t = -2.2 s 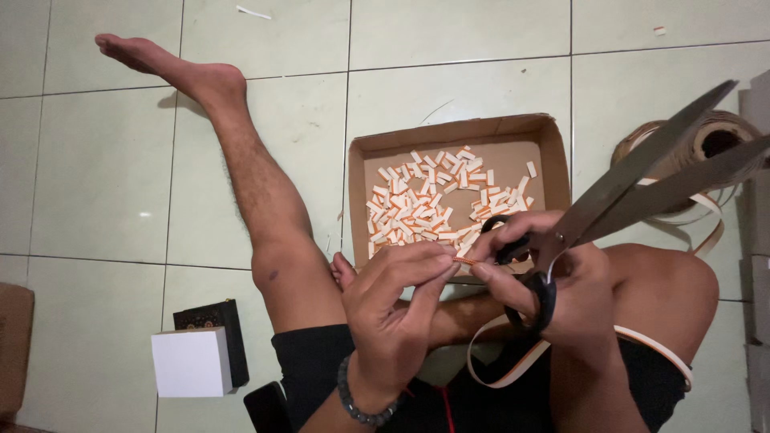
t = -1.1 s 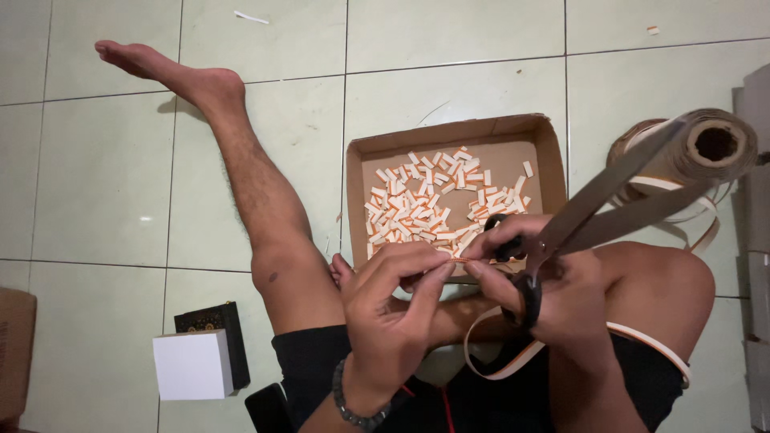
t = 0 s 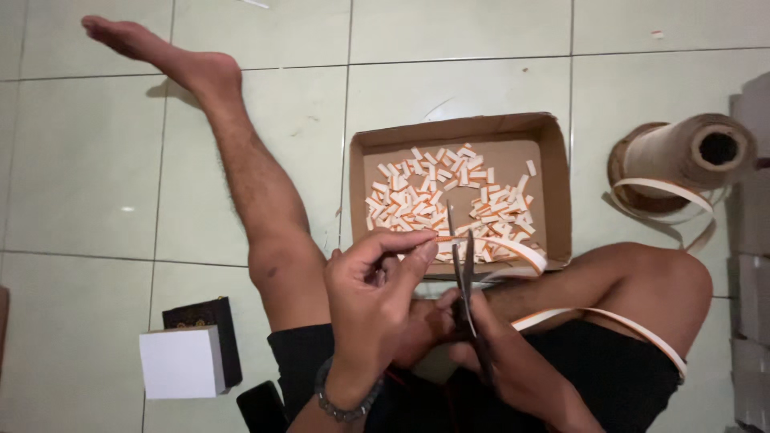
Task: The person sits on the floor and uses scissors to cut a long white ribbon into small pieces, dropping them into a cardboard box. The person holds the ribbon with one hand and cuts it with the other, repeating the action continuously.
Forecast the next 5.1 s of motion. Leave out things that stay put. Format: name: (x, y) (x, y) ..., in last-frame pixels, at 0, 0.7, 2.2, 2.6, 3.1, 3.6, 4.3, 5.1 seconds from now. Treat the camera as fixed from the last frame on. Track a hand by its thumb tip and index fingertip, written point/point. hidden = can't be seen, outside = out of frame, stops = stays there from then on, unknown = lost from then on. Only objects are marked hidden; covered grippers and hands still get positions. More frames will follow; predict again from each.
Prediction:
black-handled metal scissors: (464, 286) (469, 274) (455, 247) (512, 178) (478, 161) (477, 200) (510, 202) (532, 227)
long white ribbon with orange edge: (535, 267) (556, 274) (535, 313) (492, 311) (487, 316) (494, 375) (518, 349) (525, 351)
left hand: (430, 246)/(434, 237) (447, 250)/(449, 242) (438, 229)/(435, 216) (414, 217)/(425, 201) (419, 220)/(419, 212) (430, 220)/(430, 214) (452, 241)/(456, 235) (453, 248)/(465, 239)
right hand: (446, 350)/(441, 316) (444, 328)/(435, 283) (435, 289)/(435, 269) (485, 205)/(502, 183) (484, 190)/(487, 170) (481, 232)/(483, 194) (467, 243)/(483, 218) (476, 249)/(493, 235)

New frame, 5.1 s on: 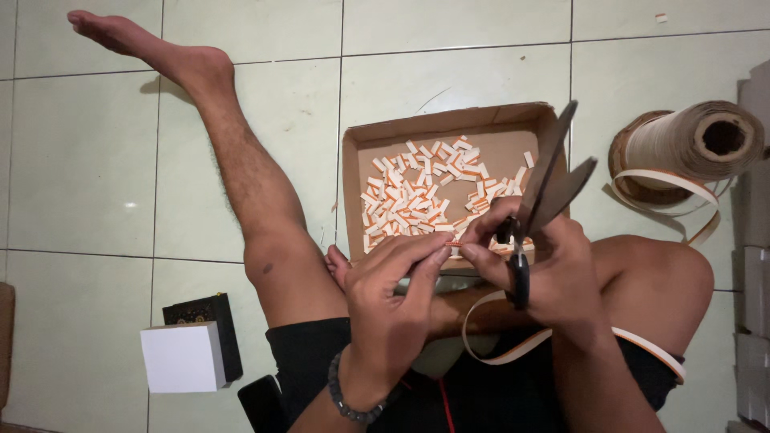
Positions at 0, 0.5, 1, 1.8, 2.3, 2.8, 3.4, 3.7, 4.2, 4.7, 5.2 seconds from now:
black-handled metal scissors: (521, 226) (523, 233) (524, 243) (509, 235) (465, 311) (457, 270) (457, 264) (456, 257) (452, 246) (506, 177) (471, 156)
long white ribbon with orange edge: (511, 354) (517, 354) (521, 360) (521, 357) (509, 314) (525, 312) (524, 307) (524, 307) (524, 305) (494, 298) (489, 300)
left hand: (438, 249)/(450, 240) (442, 255)/(454, 248) (450, 265)/(456, 245) (446, 271)/(454, 266) (401, 236)/(405, 232) (429, 254)/(437, 253) (432, 249)/(439, 248) (438, 246)/(441, 246) (432, 235)/(438, 232) (421, 218)/(428, 204) (412, 218)/(418, 211)
right hand: (464, 248)/(481, 234) (465, 253)/(484, 238) (467, 264)/(487, 254) (460, 267)/(475, 247) (462, 397)/(451, 359) (446, 329)/(434, 299) (452, 324)/(439, 302) (438, 316)/(431, 294) (439, 296)/(435, 283) (473, 207)/(492, 186) (480, 186)/(485, 163)

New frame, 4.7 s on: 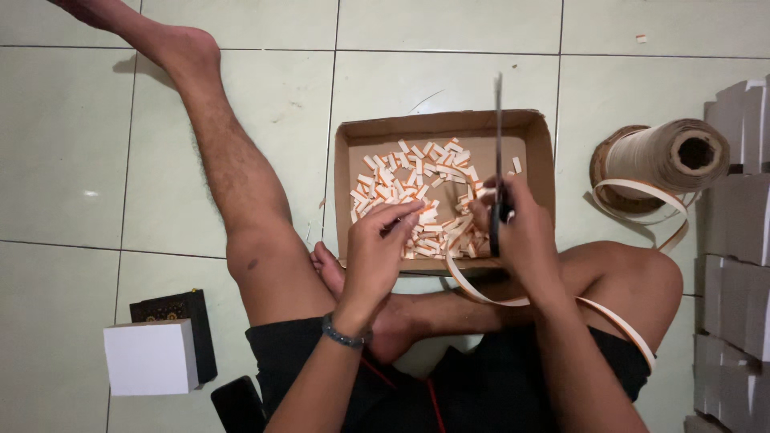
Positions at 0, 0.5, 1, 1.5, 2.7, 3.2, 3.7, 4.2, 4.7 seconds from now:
black-handled metal scissors: (499, 180) (462, 158) (460, 199) (474, 224) (535, 227) (530, 240) (505, 235) (463, 299) (444, 267)
long white ribbon with orange edge: (484, 298) (474, 300) (504, 367) (540, 390) (527, 372) (527, 373) (535, 386) (521, 318) (532, 326)
left hand: (417, 217)/(424, 203) (407, 216)/(413, 210) (433, 222)/(429, 217) (436, 231)/(429, 208) (455, 255)/(465, 253) (461, 258)/(460, 259) (457, 267)/(462, 264) (399, 221)/(398, 216) (421, 250)/(422, 244)
right hand: (467, 208)/(485, 188) (469, 188)/(476, 166) (469, 234)/(467, 193) (473, 260)/(471, 219) (477, 264)/(499, 231) (473, 270)/(497, 239) (467, 272)/(484, 248) (452, 371)/(441, 318) (424, 332)/(414, 295)

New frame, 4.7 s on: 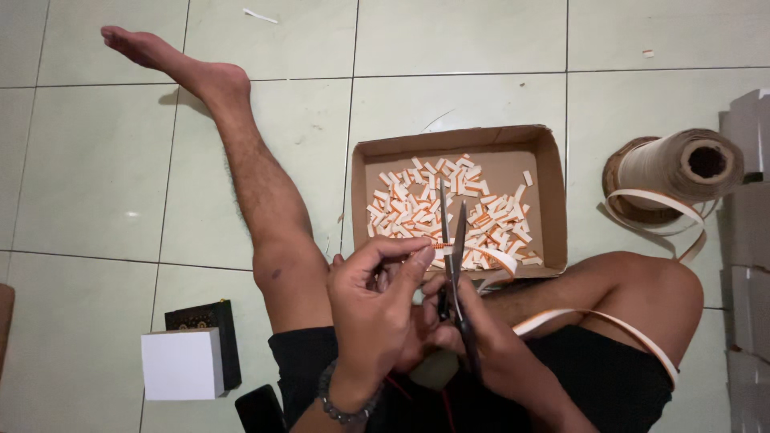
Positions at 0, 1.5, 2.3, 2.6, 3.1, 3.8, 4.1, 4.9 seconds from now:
black-handled metal scissors: (452, 271) (448, 261) (509, 192) (475, 180) (476, 184) (489, 223) (499, 229) (490, 239)
long white ribbon with orange edge: (532, 321) (529, 320) (492, 309) (487, 311) (486, 347) (512, 394) (511, 402) (517, 413)
left hand: (427, 251)/(428, 246) (434, 237)/(434, 237) (432, 219)/(437, 206) (427, 226)/(430, 216) (437, 229)/(436, 219) (453, 242)/(449, 224) (453, 247)/(455, 234) (458, 262)/(461, 246)
right hand: (433, 331)/(425, 298) (438, 315)/(421, 288) (482, 209)/(497, 190) (478, 211)/(483, 184) (471, 214)/(476, 182) (467, 257)/(472, 215) (477, 269)/(482, 229) (475, 274)/(479, 239)

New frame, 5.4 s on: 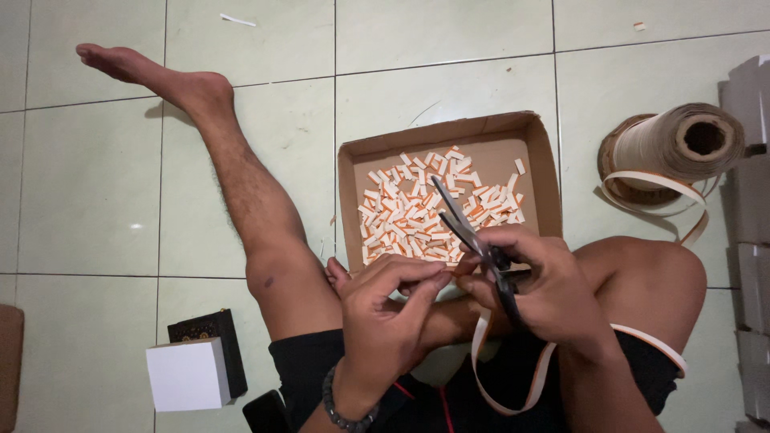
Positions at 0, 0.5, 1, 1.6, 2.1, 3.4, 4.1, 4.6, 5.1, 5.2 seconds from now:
black-handled metal scissors: (484, 253) (464, 258) (450, 294) (424, 276) (434, 276) (429, 263) (456, 182) (450, 193) (465, 217) (488, 218)
long white ribbon with orange edge: (511, 411) (510, 415) (514, 322) (539, 344) (542, 340) (536, 312) (478, 300) (490, 350) (518, 363) (544, 359)
left hand: (441, 272)/(443, 270) (441, 281)/(449, 278) (370, 215)/(374, 209) (409, 260)/(408, 249) (414, 266)/(415, 255) (409, 241)/(415, 239) (406, 232)/(406, 226) (425, 239)/(419, 214) (433, 238)/(437, 233) (432, 241)/(436, 235)
right hand: (462, 285)/(470, 249) (459, 287)/(460, 252) (425, 331)/(413, 326) (417, 345)/(398, 289) (438, 349)/(409, 259) (421, 306)/(413, 281) (458, 210)/(468, 186) (440, 235)/(447, 199) (454, 255)/(450, 211) (452, 253)/(457, 211)

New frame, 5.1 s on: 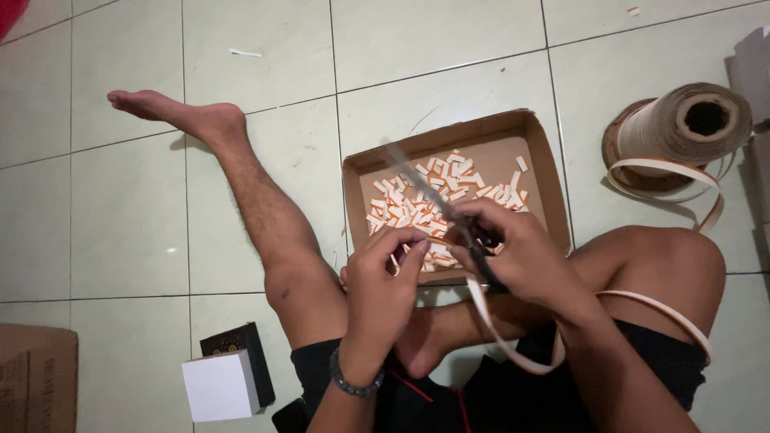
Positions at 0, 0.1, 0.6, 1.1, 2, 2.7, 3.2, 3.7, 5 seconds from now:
black-handled metal scissors: (457, 219) (479, 219) (470, 218) (482, 223) (470, 232) (473, 238) (483, 242) (494, 261) (415, 294)
long white ribbon with orange edge: (517, 358) (542, 353) (547, 364) (535, 380) (520, 368) (550, 379) (544, 385) (545, 388) (517, 296)
left hand: (426, 242)/(429, 236) (425, 244)/(428, 239) (431, 249)/(431, 249) (431, 255)/(433, 254) (434, 267)/(439, 265) (428, 266)/(431, 268) (442, 280)/(442, 276) (450, 294)/(453, 293) (308, 224)/(310, 217)
right hand: (449, 256)/(443, 214) (447, 254)/(450, 214) (456, 259)/(458, 223) (461, 262)/(461, 225) (460, 273)/(467, 231) (464, 280)/(466, 237) (467, 294)/(468, 243) (480, 304)/(478, 253) (404, 374)/(393, 321)

